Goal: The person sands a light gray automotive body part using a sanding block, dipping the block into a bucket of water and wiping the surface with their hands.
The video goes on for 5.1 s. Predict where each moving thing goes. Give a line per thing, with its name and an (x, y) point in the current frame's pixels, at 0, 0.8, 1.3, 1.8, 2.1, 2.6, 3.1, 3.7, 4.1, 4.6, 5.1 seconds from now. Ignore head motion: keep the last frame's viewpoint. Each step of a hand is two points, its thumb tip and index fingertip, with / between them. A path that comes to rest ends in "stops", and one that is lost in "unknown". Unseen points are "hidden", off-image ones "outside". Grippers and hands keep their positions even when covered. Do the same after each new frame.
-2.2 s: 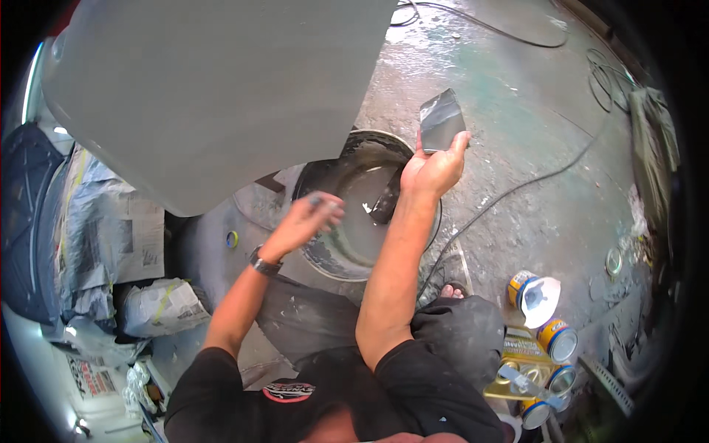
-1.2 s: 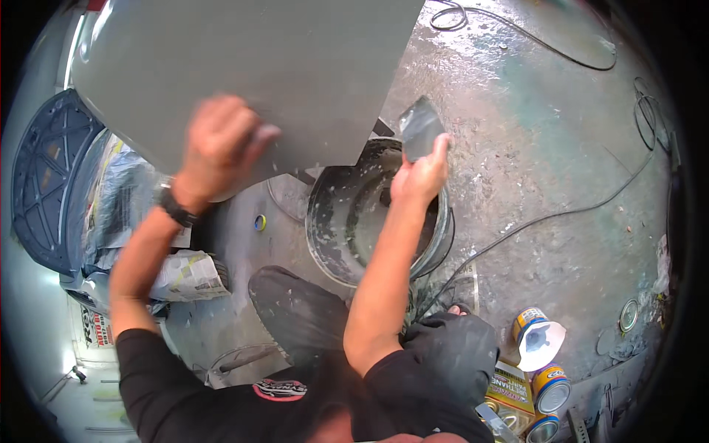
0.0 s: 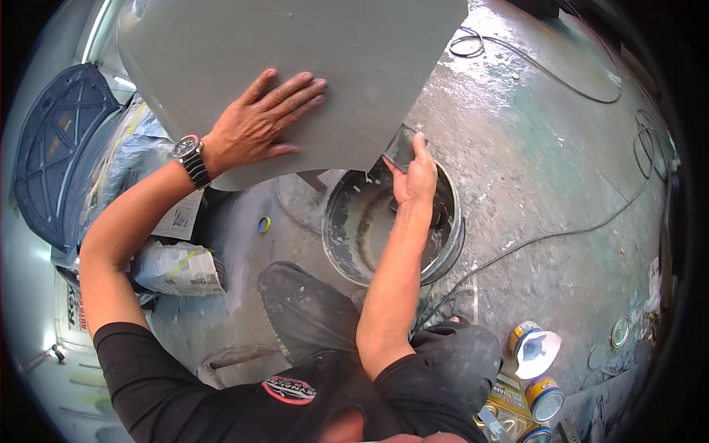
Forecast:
dark sandpaper-wrapped yellow sanding block: (401, 148) (407, 147) (406, 148) (417, 143) (399, 111) (339, 100) (391, 116) outside outside outside (309, 44)
left hand: (301, 152)/(328, 96) (348, 159)/(378, 107) (272, 156)/(282, 95) (310, 225)/(308, 181) (309, 178)/(321, 164) (330, 178)/(336, 167) (308, 171)/(337, 159) (312, 175)/(342, 169) (322, 176)/(352, 166) (318, 174)/(347, 170) (319, 176)/(345, 167)
right hand: (422, 134)/(406, 130) (430, 133)/(413, 128) (426, 134)/(411, 130) (439, 138)/(429, 131) (394, 135)/(406, 112) (314, 138)/(322, 107) (366, 131)/(386, 106) (287, 47)/(295, 11) (294, 31)/outside (277, 18)/outside (291, 60)/(298, 24)

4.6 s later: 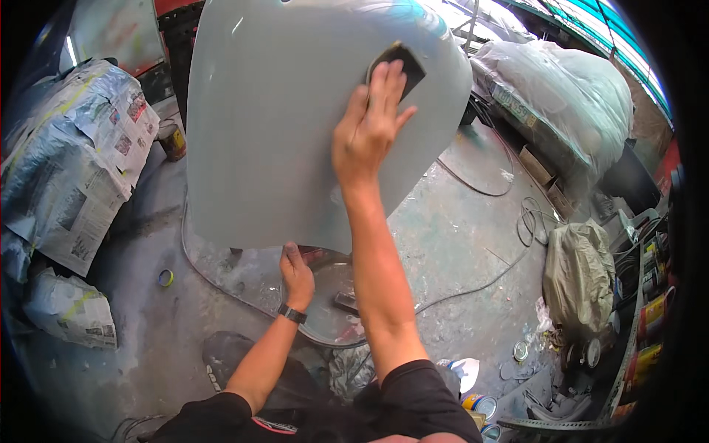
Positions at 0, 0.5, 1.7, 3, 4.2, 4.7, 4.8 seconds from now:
dark sandpaper-wrapped yellow sanding block: (395, 72) (368, 142) (385, 111) (378, 135) (401, 86) (385, 134) (364, 179)
right hand: (357, 106)/(379, 79) (345, 146)/(366, 120) (365, 118)/(378, 95) (346, 141)/(374, 119) (375, 100)/(392, 78) (351, 146)/(377, 123) (340, 196)/(360, 174)

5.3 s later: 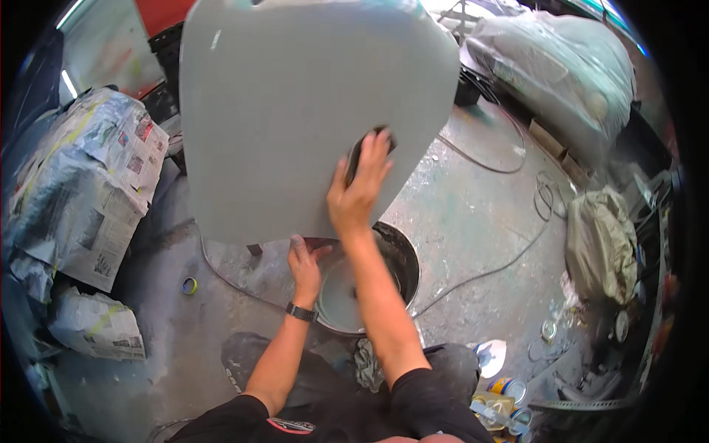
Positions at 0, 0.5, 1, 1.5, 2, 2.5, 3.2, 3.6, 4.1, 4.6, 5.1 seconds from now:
dark sandpaper-wrapped yellow sanding block: (370, 148) (379, 85) (389, 89) (412, 50) (386, 57) (303, 114) (385, 47) (389, 38) (392, 24) (376, 77) (358, 100)
right hand: (342, 157)/(373, 131) (340, 112)/(370, 78) (354, 116)/(384, 84) (371, 79)/(400, 49) (347, 87)/(374, 52) (299, 129)/(312, 84) (342, 76)/(379, 48) (351, 51)/(379, 30) (364, 46)/(381, 28) (360, 76)/(376, 52) (336, 110)/(361, 71)

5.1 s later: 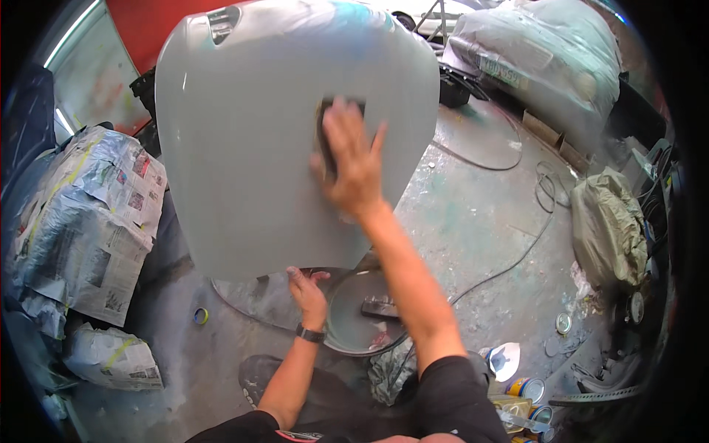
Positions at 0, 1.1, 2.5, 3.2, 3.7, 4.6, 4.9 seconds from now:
dark sandpaper-wrapped yellow sanding block: (340, 125) (307, 69) (275, 173) (386, 58) (375, 73) (356, 229) (356, 127)
left hand: (288, 268)/(309, 256) (294, 267)/(311, 252) (303, 266)/(323, 259) (300, 270)/(322, 266) (302, 266)/(326, 261) (292, 263)/(311, 246) (296, 262)/(313, 246)
right hand: (320, 138)/(339, 96) (292, 94)/(309, 51) (267, 202)/(260, 150) (357, 86)/(380, 56) (357, 95)/(370, 65) (339, 258)/(355, 228) (321, 166)/(351, 131)

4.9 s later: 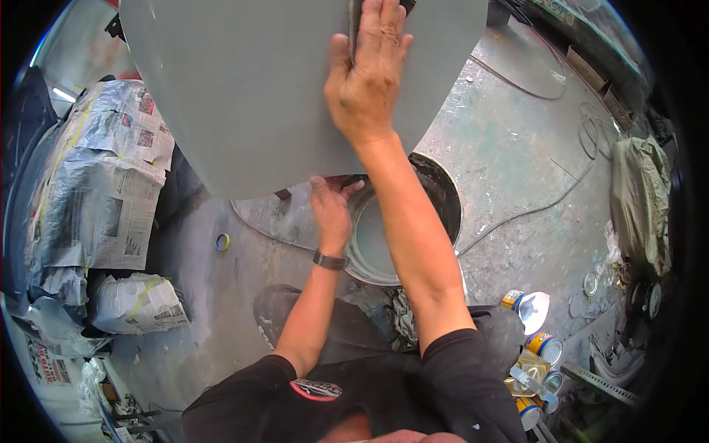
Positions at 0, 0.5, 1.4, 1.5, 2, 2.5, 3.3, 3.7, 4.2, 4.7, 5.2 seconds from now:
dark sandpaper-wrapped yellow sanding block: (379, 13) (411, 140) (407, 135) (382, 137) (349, 102) (358, 46) outside (364, 66) (404, 180) (477, 161) (495, 169)
left hand: (312, 179)/(332, 160) (306, 180)/(327, 159) (304, 181)/(323, 159) (305, 181)/(326, 163) (308, 183)/(332, 171) (311, 182)/(337, 169) (315, 182)/(340, 171) (316, 180)/(335, 168) (374, 193)/(387, 189) (437, 207)/(432, 201) (413, 215)/(402, 224)
right hand: (335, 61)/(371, 18) (384, 155)/(408, 132) (374, 150)/(410, 127) (351, 165)/(388, 134) (315, 121)/(355, 78) (335, 55)/(363, 10) outside (344, 92)/(362, 55) (426, 161)/(415, 164) (479, 157)/(472, 156) (506, 167)/(500, 156)

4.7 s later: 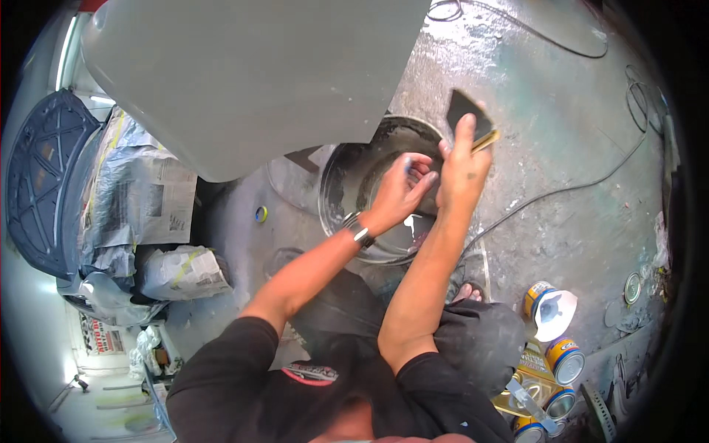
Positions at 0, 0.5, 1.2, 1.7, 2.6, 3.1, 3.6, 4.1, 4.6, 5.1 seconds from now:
dark sandpaper-wrapped yellow sanding block: (470, 120) (492, 129) (312, 111) (371, 53) (373, 62) (385, 42) outside (411, 72) (433, 43) (395, 44)
left hand: (435, 177)/(431, 170) (429, 185)/(419, 195) (332, 149)/(335, 151) (328, 150)/(332, 140) (314, 152)/(324, 153) (313, 150)/(324, 151) (317, 148)/(332, 152) (302, 157)/(315, 147) (305, 155)/(315, 143) (319, 158)/(325, 158)
right hand: (466, 115)/(468, 114) (503, 125)/(501, 112) (278, 131)/(305, 88) (329, 62)/(369, 39) (339, 54)/(381, 33) (358, 32)/(389, 21) outside (376, 73)/(408, 48) (414, 35)/(431, 23) (345, 39)/(389, 21)

